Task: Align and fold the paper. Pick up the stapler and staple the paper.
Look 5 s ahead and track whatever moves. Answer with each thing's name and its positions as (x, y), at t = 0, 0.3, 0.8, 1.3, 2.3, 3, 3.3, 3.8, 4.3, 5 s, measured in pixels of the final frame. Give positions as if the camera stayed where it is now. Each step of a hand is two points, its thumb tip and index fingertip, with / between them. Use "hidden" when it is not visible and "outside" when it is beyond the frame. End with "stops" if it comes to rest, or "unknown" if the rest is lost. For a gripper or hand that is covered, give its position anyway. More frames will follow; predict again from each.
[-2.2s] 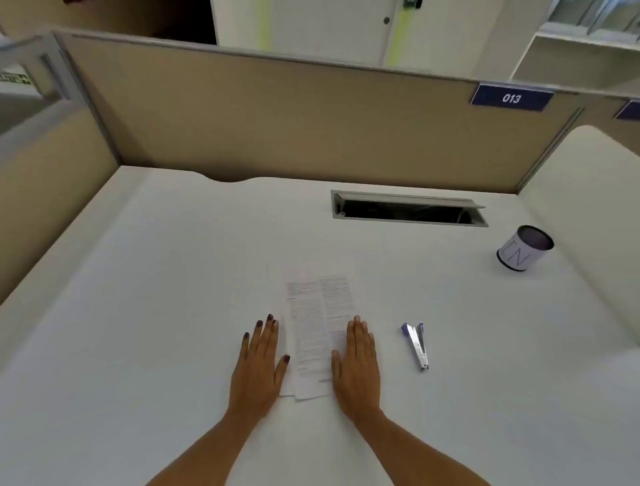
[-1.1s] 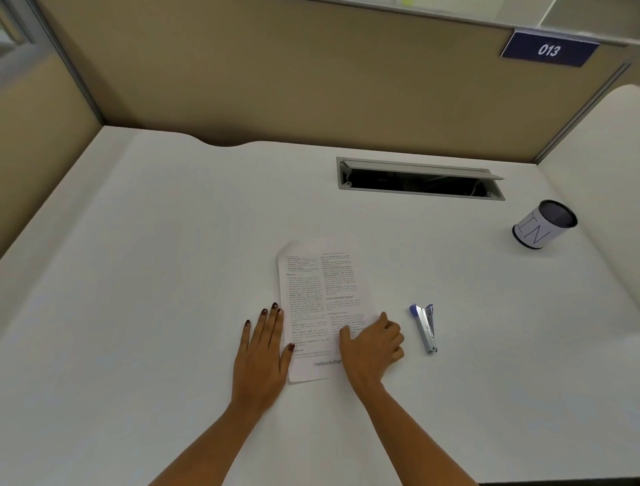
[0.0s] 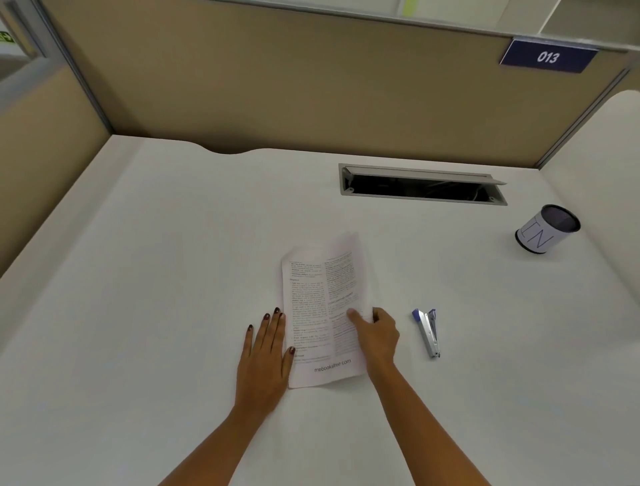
stapled printed paper sheets: (325, 312) (334, 309) (335, 307) (319, 273) (335, 300) (339, 329) (339, 331) (339, 331) (336, 335) (320, 340)
small silver and blue stapler: (427, 333) (427, 333) (427, 333) (427, 333) (427, 333) (428, 325) (433, 322) (415, 312) (376, 311) (370, 318)
left hand: (290, 346)/(279, 316) (275, 318)/(269, 298) (276, 257)/(276, 257) (304, 238)/(301, 237) (325, 299)/(331, 289) (320, 304)/(319, 297) (318, 303)/(313, 297) (321, 301)/(316, 295) (326, 297)/(326, 293) (324, 302)/(325, 298)
right hand: (352, 310)/(359, 314) (369, 317)/(375, 314) (384, 321)/(388, 317) (369, 280)/(352, 291) (343, 289)/(342, 280) (410, 326)/(443, 323) (426, 324)/(439, 326) (412, 305)/(408, 303) (372, 310)/(373, 302) (366, 316)/(367, 309)

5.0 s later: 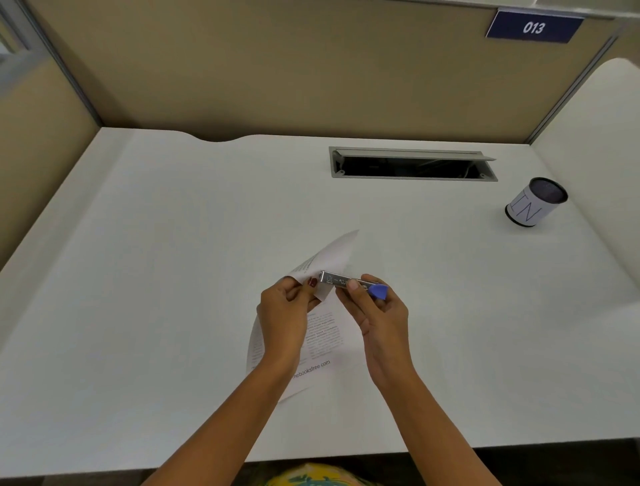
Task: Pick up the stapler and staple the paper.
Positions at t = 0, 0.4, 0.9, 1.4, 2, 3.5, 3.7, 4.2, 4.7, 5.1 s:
stapled printed paper sheets: (311, 312) (309, 316) (311, 309) (315, 310) (325, 309) (326, 295) (327, 297) (327, 304) stops
small silver and blue stapler: (354, 285) (356, 286) (358, 295) (362, 294) (379, 282) (388, 268) (383, 273) (388, 276) stops
left hand: (312, 274)/(314, 271) (313, 281)/(316, 276) (317, 267)/(319, 268) (323, 259)/(322, 269) (338, 256)/(343, 265) (337, 249)/(339, 257) (341, 248)/(339, 262) (347, 255)/(348, 269) (339, 250)/(340, 260) (342, 248)/(342, 265)
right hand: (352, 285)/(355, 280) (351, 284)/(362, 275) (348, 294)/(362, 288) (353, 289)/(352, 270) (365, 275)/(360, 263) (368, 257)/(366, 244) (361, 264)/(363, 241) (363, 264)/(365, 238) (375, 251)/(374, 232) (361, 265)/(367, 241)

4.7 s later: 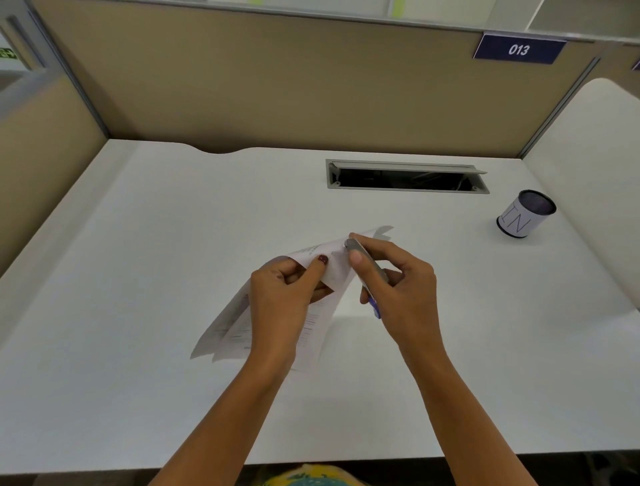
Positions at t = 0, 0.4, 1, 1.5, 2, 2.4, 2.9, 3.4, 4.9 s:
stapled printed paper sheets: (308, 301) (306, 300) (297, 298) (292, 300) (273, 295) (267, 296) (291, 298) (297, 298) (299, 297)
small silver and blue stapler: (368, 273) (363, 270) (354, 266) (344, 265) (341, 267) (348, 259) (354, 277) (348, 268) (361, 263)
left hand: (321, 252)/(323, 260) (325, 249)/(324, 266) (313, 249)/(310, 261) (309, 247)/(308, 253) (317, 246)/(312, 255) (315, 248)/(313, 253) (307, 250)/(306, 255) (318, 248)/(315, 255) (318, 237)/(321, 256)
right hand: (356, 252)/(356, 235) (342, 266)/(348, 243) (334, 260)/(336, 240) (328, 255)/(331, 234) (328, 254)/(334, 234) (328, 251)/(331, 230) (347, 248)/(344, 236) (334, 251)/(336, 233) (338, 259)/(343, 232)

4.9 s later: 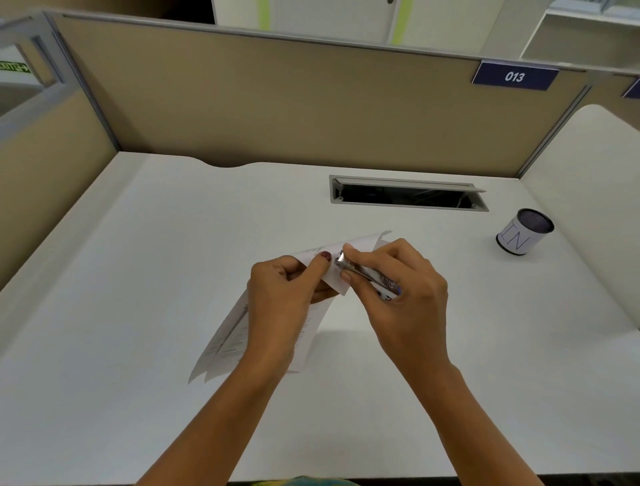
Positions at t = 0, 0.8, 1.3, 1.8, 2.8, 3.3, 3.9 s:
stapled printed paper sheets: (308, 309) (310, 302) (315, 302) (313, 302) (287, 304) (299, 295) (283, 298)
small silver and blue stapler: (369, 276) (349, 264) (370, 279) (364, 273) (359, 262) (373, 263) (372, 260)
left hand: (328, 250)/(330, 269) (330, 248)/(334, 267) (320, 245)/(325, 254) (328, 253)/(328, 263) (332, 257)/(333, 257) (326, 245)/(328, 253) (333, 253)/(333, 252)
right hand: (346, 271)/(351, 245) (354, 260)/(352, 250) (348, 274)/(360, 254) (346, 267)/(354, 246) (348, 255)/(350, 246) (353, 257)/(358, 240) (354, 254)/(357, 240)

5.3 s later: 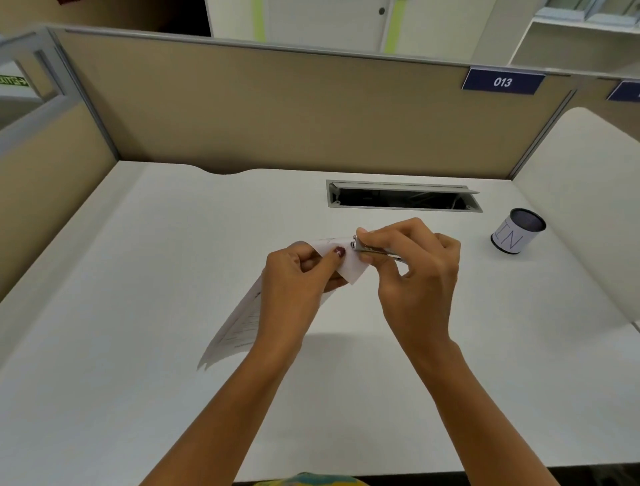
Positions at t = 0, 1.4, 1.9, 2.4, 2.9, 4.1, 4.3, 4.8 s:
stapled printed paper sheets: (295, 290) (290, 296) (288, 294) (309, 287) (322, 301) (358, 283) (355, 296) (351, 296)
small silver and blue stapler: (377, 251) (364, 255) (382, 246) (387, 252) (375, 279) (385, 238) (373, 247) (361, 251)
left hand: (337, 244)/(336, 243) (327, 239)/(327, 258) (323, 239)/(322, 270) (326, 234)/(325, 256) (333, 247)/(338, 255) (340, 220)/(333, 215) (341, 225)/(329, 219) (338, 230)/(335, 228)
right hand: (367, 244)/(366, 235) (357, 249)/(355, 240) (345, 247)/(343, 249) (386, 249)/(388, 232) (368, 266)/(369, 234) (370, 234)/(383, 218) (358, 242)/(369, 225) (350, 248)/(359, 230)

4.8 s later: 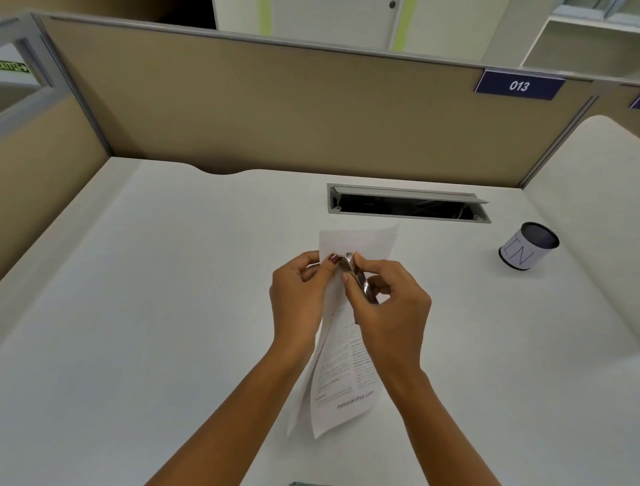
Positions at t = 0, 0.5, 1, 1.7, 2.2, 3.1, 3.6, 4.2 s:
stapled printed paper sheets: (346, 329) (347, 339) (352, 368) (342, 388) (338, 383) (337, 379) stops
small silver and blue stapler: (359, 279) (356, 285) (350, 297) (334, 325) (341, 309) (340, 308) (340, 314) (339, 305)
left hand: (334, 253)/(331, 251) (332, 260)/(332, 261) (324, 286)/(331, 284) (316, 297)/(317, 302) (316, 294)/(319, 299) (320, 293)/(318, 295) (318, 289)/(318, 293) (321, 289)/(325, 292)
right hand: (346, 274)/(357, 255) (346, 280)/(354, 263) (340, 293)/(341, 278) (329, 307)/(330, 297) (329, 306)/(336, 293) stops

